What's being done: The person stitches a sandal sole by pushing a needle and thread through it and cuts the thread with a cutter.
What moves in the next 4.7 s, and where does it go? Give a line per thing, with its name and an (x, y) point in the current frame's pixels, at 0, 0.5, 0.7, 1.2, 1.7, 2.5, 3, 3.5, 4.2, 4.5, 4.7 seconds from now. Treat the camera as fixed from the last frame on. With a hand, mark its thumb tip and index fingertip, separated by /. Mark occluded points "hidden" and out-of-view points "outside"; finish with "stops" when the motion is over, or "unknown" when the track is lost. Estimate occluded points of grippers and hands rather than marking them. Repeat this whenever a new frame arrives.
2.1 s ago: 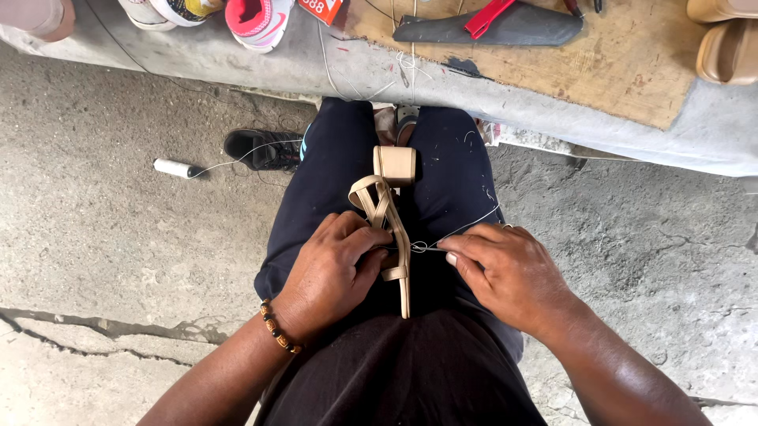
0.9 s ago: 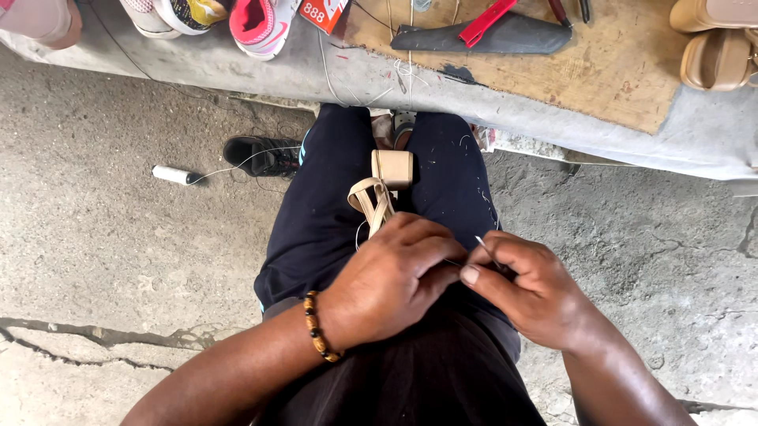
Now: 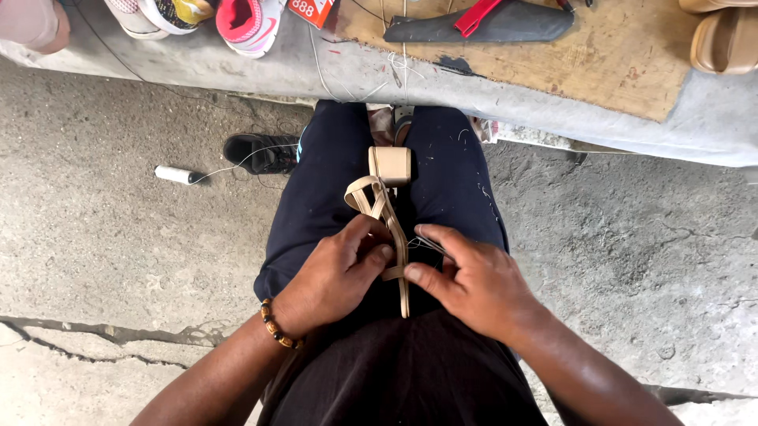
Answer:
beige block-heel sandal: (393, 222) (394, 223) (393, 223) (392, 222) (391, 223) (378, 231) (375, 231) (383, 227) (388, 233) stops
stitching awl: (436, 247) (424, 244) (417, 243) (415, 245) (505, 211) (448, 254) (446, 260) (447, 262) (437, 280) stops
white thread: (420, 244) (401, 250) (380, 255) (417, 254) (434, 236) (442, 238) stops
left hand: (387, 249)/(392, 237) (368, 263)/(377, 260) (363, 262)/(357, 270) (382, 248)/(394, 240) (345, 241)/(358, 220) (362, 275)/(357, 251) (355, 276)/(350, 255) (334, 294)/(335, 273) (382, 292)/(380, 267) (379, 281)/(382, 262) (377, 279)/(381, 261)
right hand: (410, 272)/(417, 227) (394, 275)/(420, 258) (390, 274)/(415, 260) (387, 276)/(420, 265) (474, 219)/(473, 208) (455, 279)/(438, 244) (457, 284)/(440, 254) (454, 287)/(440, 254) (446, 299)/(424, 267) stops

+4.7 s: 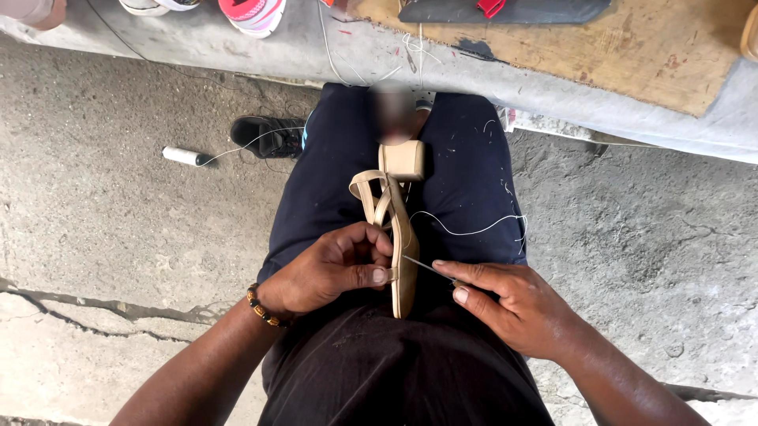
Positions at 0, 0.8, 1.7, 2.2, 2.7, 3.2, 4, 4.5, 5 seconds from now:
beige block-heel sandal: (399, 224) (395, 221) (392, 213) (386, 207) (405, 222) (385, 239) (408, 232) (398, 227) (400, 229)
stitching awl: (445, 277) (445, 269) (423, 269) (425, 268) (451, 254) (440, 261) (463, 256) (478, 261) (449, 271)
white thread: (462, 233) (462, 233) (462, 233) (462, 233) (457, 226) (436, 238) (458, 233) (442, 254) (360, 239)
left hand: (384, 275)/(389, 255) (414, 285)/(403, 266) (409, 280)/(388, 259) (402, 276)/(380, 254) (391, 246)/(396, 225) (372, 295)/(385, 297) (401, 266)/(419, 263) (405, 289)/(391, 238) (316, 221)/(317, 222)
right hand: (456, 292)/(434, 264) (480, 292)/(447, 264) (467, 281)/(425, 261) (439, 276)/(407, 256) (466, 269)/(443, 250) (457, 270)/(440, 253) (438, 276)/(490, 278) (482, 268)/(458, 287) (461, 284)/(448, 268)

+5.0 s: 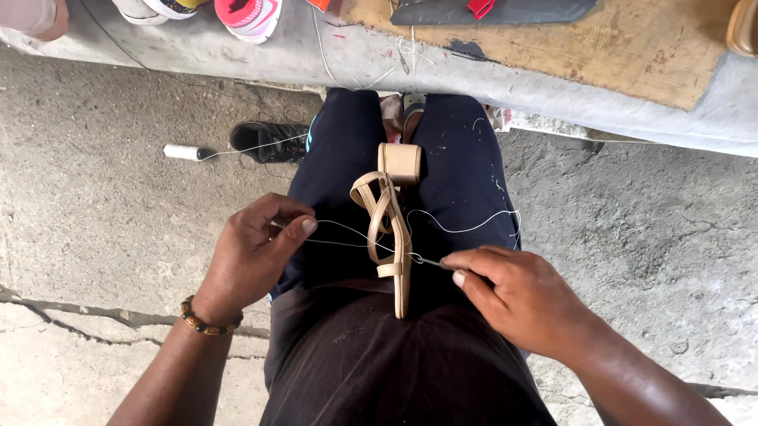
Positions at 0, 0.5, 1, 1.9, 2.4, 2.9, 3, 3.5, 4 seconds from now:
beige block-heel sandal: (396, 226) (396, 226) (380, 210) (386, 204) (386, 201) (388, 208) (393, 217) stops
stitching awl: (443, 265) (432, 250) (494, 297) (434, 243) (548, 276) (477, 239) (510, 247) (451, 248) (431, 256)
white thread: (355, 237) (417, 241) (449, 269) (428, 211) (458, 229) (431, 247) (440, 253) (426, 249) (360, 242)
left hand: (311, 219)/(312, 220) (347, 237)/(349, 214) (437, 318)/(451, 238) (402, 233)/(404, 231) (406, 239)/(411, 238) (398, 251)/(402, 226) (388, 249)/(395, 234) (388, 253)/(388, 250) (329, 227)/(301, 247)
right hand: (456, 277)/(442, 262) (442, 253)/(428, 246) (484, 292)/(464, 290) (447, 253)/(433, 242) (520, 257)/(497, 239) (463, 248)/(457, 266) (491, 252)/(486, 291) (426, 270)/(427, 223) (397, 286)/(450, 279)

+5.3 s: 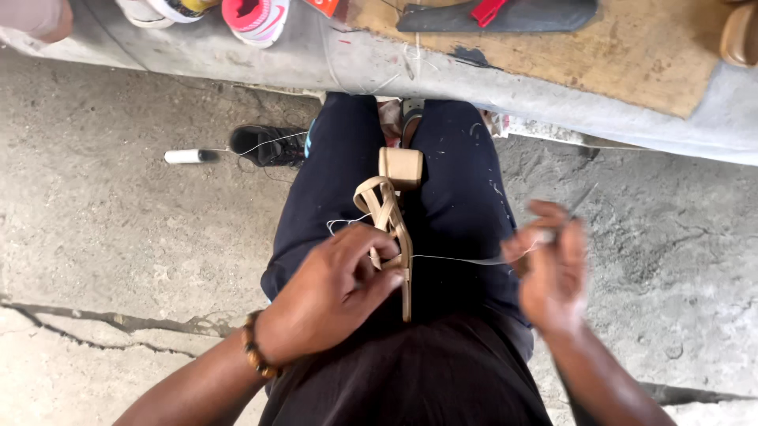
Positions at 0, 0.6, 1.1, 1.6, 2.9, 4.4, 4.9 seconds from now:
beige block-heel sandal: (398, 227) (398, 228) (398, 228) (395, 221) (382, 231) (405, 230) (405, 230)
stitching awl: (561, 225) (442, 282) (441, 282) (433, 275) (453, 265) (456, 277) (443, 262)
white thread: (456, 259) (420, 264) (420, 264) (420, 264) (375, 274) (419, 259) (427, 263)
left hand: (398, 274)/(393, 264) (391, 277)/(385, 267) (397, 282)/(394, 268) (412, 284)/(398, 269) (363, 277)/(375, 283) (371, 263)/(365, 243) (370, 253)/(382, 231)
right hand: (533, 231)/(533, 236) (458, 303)/(434, 271) (464, 303)/(436, 271) (478, 292)/(433, 269) (466, 275)/(444, 260) (471, 291)/(458, 277) (461, 268)/(448, 255)

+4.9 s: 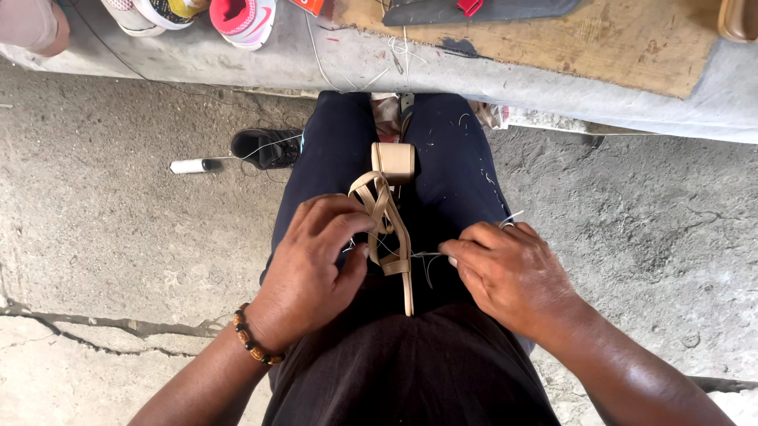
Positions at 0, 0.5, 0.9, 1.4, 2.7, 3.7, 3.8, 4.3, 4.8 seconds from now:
beige block-heel sandal: (396, 222) (388, 210) (393, 220) (393, 222) (387, 204) (389, 212) (389, 209) (388, 201) (394, 216)
stitching awl: (438, 254) (442, 261) (440, 258) (442, 265) (446, 258) (437, 250) (440, 241) (555, 268) (500, 264)
white thread: (420, 256) (425, 261) (422, 257) (422, 255) (442, 207) (441, 210) (442, 214) (465, 229) (443, 248)
left hand: (363, 247)/(373, 225) (397, 275)/(421, 240) (392, 271)/(410, 234) (392, 274)/(400, 242) (406, 236)/(406, 240) (400, 239)/(401, 237) (405, 238)/(411, 235) (417, 242)/(418, 243) (402, 245)/(402, 240)
right hand: (456, 260)/(443, 248) (456, 269)/(440, 259) (452, 266)/(438, 253) (452, 274)/(443, 262) (453, 270)/(446, 258) (446, 259)/(433, 250) (451, 253)/(440, 245) (569, 242)/(537, 237) (481, 248)/(473, 267)

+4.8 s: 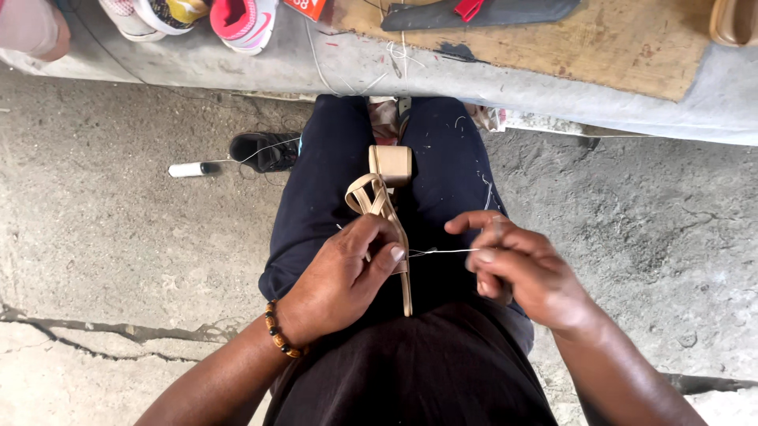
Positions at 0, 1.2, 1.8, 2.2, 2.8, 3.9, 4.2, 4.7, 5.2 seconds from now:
stitching awl: (497, 266) (423, 261) (521, 241) (437, 282) (429, 281) (432, 283) (449, 268) (457, 261) (445, 264)
white thread: (441, 251) (350, 257) (450, 260) (422, 276) (422, 276) (422, 276) (470, 283) (419, 256) (452, 249)
left hand: (401, 249)/(401, 243) (322, 238)/(282, 257) (398, 283)/(389, 252) (385, 283)/(370, 272) (386, 286)/(382, 265) (401, 286)/(381, 268) (377, 247)/(389, 241) (352, 269)/(351, 271) (397, 267)/(408, 266)
right hand: (479, 251)/(472, 270) (395, 292)/(440, 285) (522, 226)/(513, 208) (455, 301)/(429, 267) (450, 299)/(423, 269) (453, 291)/(413, 273) (466, 279)/(432, 260) (469, 272)/(444, 258) (467, 274)/(443, 254)

